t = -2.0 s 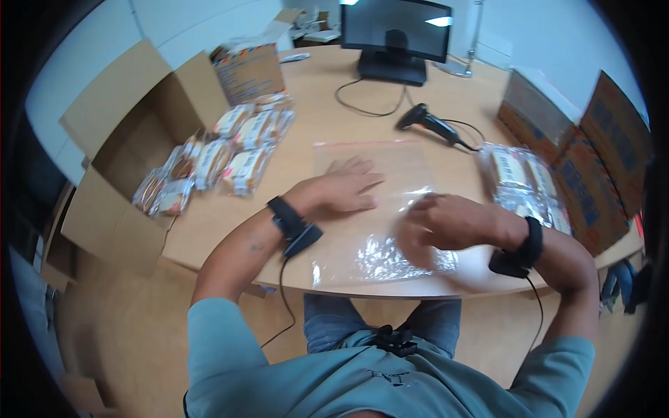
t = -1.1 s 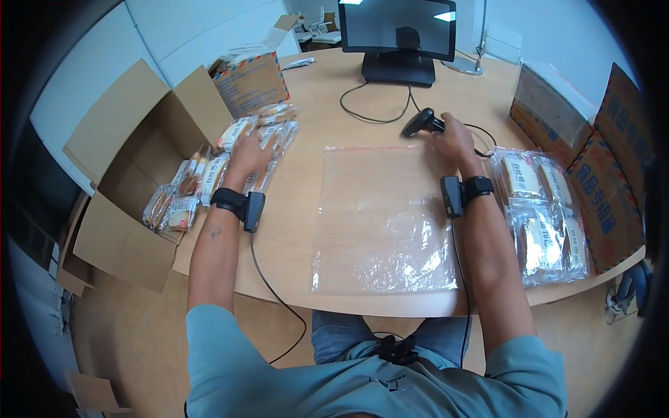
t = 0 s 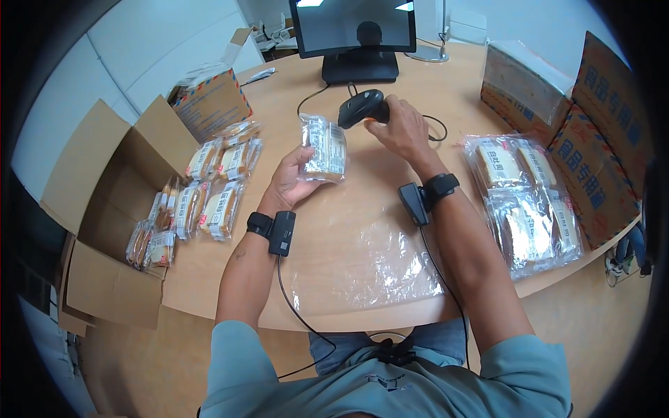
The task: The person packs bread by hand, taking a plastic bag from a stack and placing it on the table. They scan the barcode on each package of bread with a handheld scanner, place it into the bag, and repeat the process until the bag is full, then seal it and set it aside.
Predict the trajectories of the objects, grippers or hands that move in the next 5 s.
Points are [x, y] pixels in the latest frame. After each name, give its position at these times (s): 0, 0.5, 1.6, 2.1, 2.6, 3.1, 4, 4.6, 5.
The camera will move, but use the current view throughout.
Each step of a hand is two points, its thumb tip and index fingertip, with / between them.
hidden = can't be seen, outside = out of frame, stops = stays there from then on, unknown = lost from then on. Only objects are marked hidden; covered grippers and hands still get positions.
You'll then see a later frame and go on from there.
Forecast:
clear zip bag: [364, 235] [364, 235] [359, 233] [359, 237] [356, 238] [355, 240] [352, 241] [365, 235] [365, 235]
black barcode scanner: [369, 108] [394, 120] stops
wrapped bread slice: [323, 148] [304, 136] [341, 145] [341, 136] [336, 139] [334, 193] [331, 217] [325, 213] [325, 213]
left hand: [312, 148]/[330, 135] [300, 138]/[308, 119] [307, 176]/[305, 169] [306, 176]/[306, 173] [308, 171]/[309, 169] [305, 168]/[306, 170] [349, 218]/[344, 180] [244, 181]/[230, 174] [235, 199]/[224, 184]
right hand: [372, 122]/[387, 110] [400, 132]/[407, 123] [367, 130]/[360, 132] [366, 124]/[359, 126] [351, 114]/[351, 116] [328, 153]/[339, 161] [345, 169]/[345, 155] [416, 102]/[418, 92] [402, 127]/[404, 114]

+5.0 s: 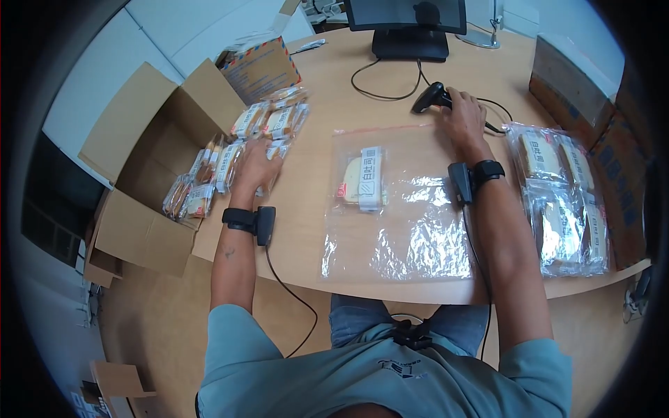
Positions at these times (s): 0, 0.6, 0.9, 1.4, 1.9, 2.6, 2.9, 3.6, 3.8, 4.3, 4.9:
black barcode scanner: [439, 98] [438, 80] [422, 85] [428, 85] [444, 98] [427, 93] stops
wrapped bread slice: [263, 167] [358, 112] [372, 115] [368, 105] [358, 90] [402, 70] [376, 87] [413, 119] [419, 131] [423, 173] [421, 180]
left hand: [277, 158]/[268, 143] [329, 91]/[366, 93] [350, 91]/[380, 93] [349, 87]/[381, 87] [341, 72]/[368, 77] [377, 123]/[371, 123] [375, 126]/[378, 125] [374, 124]/[378, 120] [375, 126]/[379, 121] [372, 125]/[375, 121] [365, 123]/[363, 118]
right hand: [447, 105]/[451, 92] [436, 93]/[456, 81] [423, 100]/[441, 84] [430, 99]/[444, 84] [452, 106]/[459, 92] [420, 45]/[421, 50] [389, 64]/[390, 65] [410, 88]/[406, 90] [416, 102]/[415, 103] [425, 130]/[429, 134] [413, 132]/[419, 131]

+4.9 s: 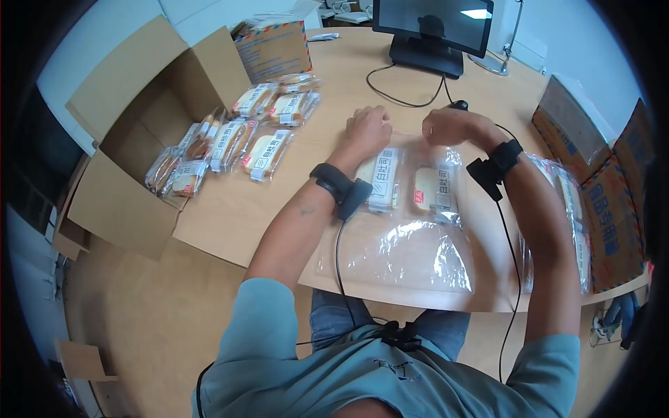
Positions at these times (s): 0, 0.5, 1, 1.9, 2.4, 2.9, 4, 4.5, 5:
black barcode scanner: [459, 107] [466, 114] [470, 114] [472, 85] [472, 90] [465, 112] [430, 108] stops
wrapped bread slice: [378, 180] [378, 180] [378, 180] [378, 180] [378, 180] [378, 180] [378, 180] [371, 199] [367, 228]
wrapped bread slice: [290, 107] [291, 106] [293, 98] [401, 101] [397, 98] [406, 82] [391, 112] [383, 136] [373, 159]
left hand: [383, 124]/[381, 118] [303, 106]/[286, 88] [295, 109]/[288, 105] [379, 96]/[407, 99] [375, 94]/[402, 97] [399, 108]/[397, 81] [360, 130]/[363, 129] [362, 126]/[363, 123] [358, 126]/[361, 122]
right hand: [431, 142]/[435, 141] [470, 114]/[479, 109] [460, 125]/[468, 117] [452, 100]/[468, 90] [450, 103]/[466, 99] [455, 119]/[466, 108] [408, 92]/[405, 94] [392, 116]/[390, 114] [387, 129]/[386, 134]

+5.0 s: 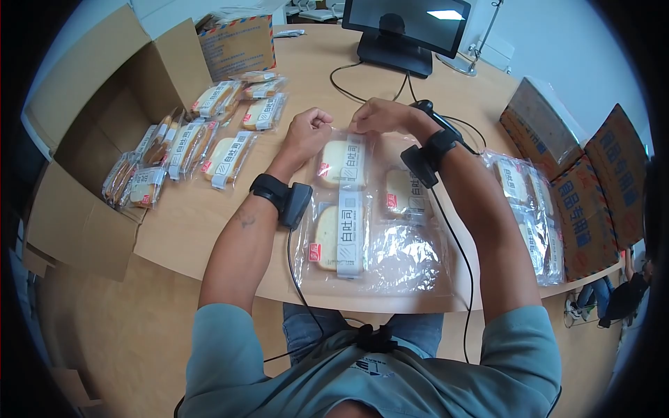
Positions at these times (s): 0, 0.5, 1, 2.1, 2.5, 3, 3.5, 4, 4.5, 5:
black barcode scanner: [426, 111] [426, 111] [441, 115] [426, 88] [422, 86] [434, 112] stops
wrapped bread slice: [407, 193] [407, 193] [407, 193] [407, 193] [407, 193] [407, 193] [407, 193] [407, 193] [407, 193] [404, 220]
wrapped bread slice: [264, 112] [264, 112] [269, 106] [344, 111] [351, 110] [364, 88] [390, 106] [388, 92] [393, 124] [396, 148]
wrapped bread slice: [228, 159] [228, 159] [218, 156] [224, 182] stops
left hand: [326, 127]/[329, 123] [327, 127]/[328, 120] [279, 112]/[264, 110] [330, 98]/[358, 101] [337, 97]/[369, 98] [352, 75]/[384, 83] [395, 132]/[386, 70] [359, 126]/[355, 129] [360, 135]/[350, 136] [361, 136]/[350, 136]
right hand: [357, 130]/[355, 135] [356, 126]/[347, 122] [430, 116]/[438, 106] [413, 100]/[428, 91] [415, 102]/[429, 91] [441, 126]/[446, 116] [390, 77]/[395, 88] [399, 67]/[397, 71] [391, 96]/[390, 98] [403, 120]/[393, 121]

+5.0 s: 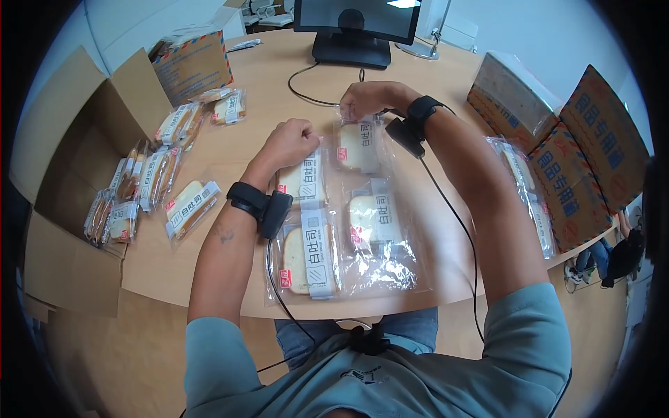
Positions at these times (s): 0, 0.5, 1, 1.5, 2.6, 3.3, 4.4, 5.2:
clear zip bag: [342, 214] [342, 214] [343, 213] [343, 215] [339, 210] [335, 210] [580, 199] [503, 202]
wrapped bread slice: [307, 258] [307, 258] [307, 258] [309, 256] [308, 256] [307, 254] hidden [509, 231]
wrapped bread slice: [373, 219] [379, 246] [380, 252] [381, 254] [379, 248] [378, 249] [593, 272] [542, 226]
wrapped bread slice: [302, 178] [302, 178] [302, 178] [304, 177] [301, 175] [303, 177] [567, 139] [489, 164]
wrapped bread slice: [359, 145] [364, 166] [366, 174] [364, 177] [362, 172] [362, 171] [600, 144] [521, 167]
left hand: [319, 140]/[308, 142] [317, 142]/[305, 143] [311, 135]/[303, 137] [313, 138]/[304, 139] [289, 121]/[278, 122] [280, 153]/[274, 158] outside [465, 127]/[458, 130]
right hand: [360, 117]/[351, 119] [362, 135]/[352, 139] [367, 137]/[357, 143] [358, 145]/[358, 142] [386, 137]/[390, 132] [381, 148]/[383, 147] unknown

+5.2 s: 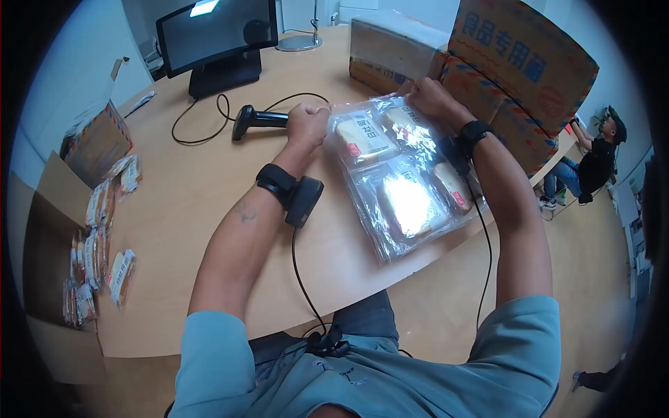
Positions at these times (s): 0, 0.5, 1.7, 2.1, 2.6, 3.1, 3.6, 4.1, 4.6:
clear zip bag: hidden hidden [364, 11] [189, 80] [222, 232] [225, 237] stops
wrapped bread slice: [130, 176] [130, 176] [130, 176] [130, 176] [130, 176] [130, 176] [132, 176] [139, 214] [148, 240]
wrapped bread slice: [117, 169] [117, 169] [117, 169] [117, 169] [117, 169] [117, 169] [116, 167] [132, 175] [128, 203]
left hand: [327, 109]/[322, 116] [342, 128]/[336, 120] [210, 188]/[213, 196] [59, 167]/[67, 155] [195, 268]/[190, 243] [160, 192]/[154, 173] [143, 182]/[132, 171] [142, 176]/[135, 163] [130, 207]/[125, 191]
right hand: [410, 95]/[415, 97] [412, 110]/[411, 110] outside [206, 53]/[217, 47] [231, 247]/[231, 243] [242, 100]/[247, 93] [263, 126]/[267, 105] stops

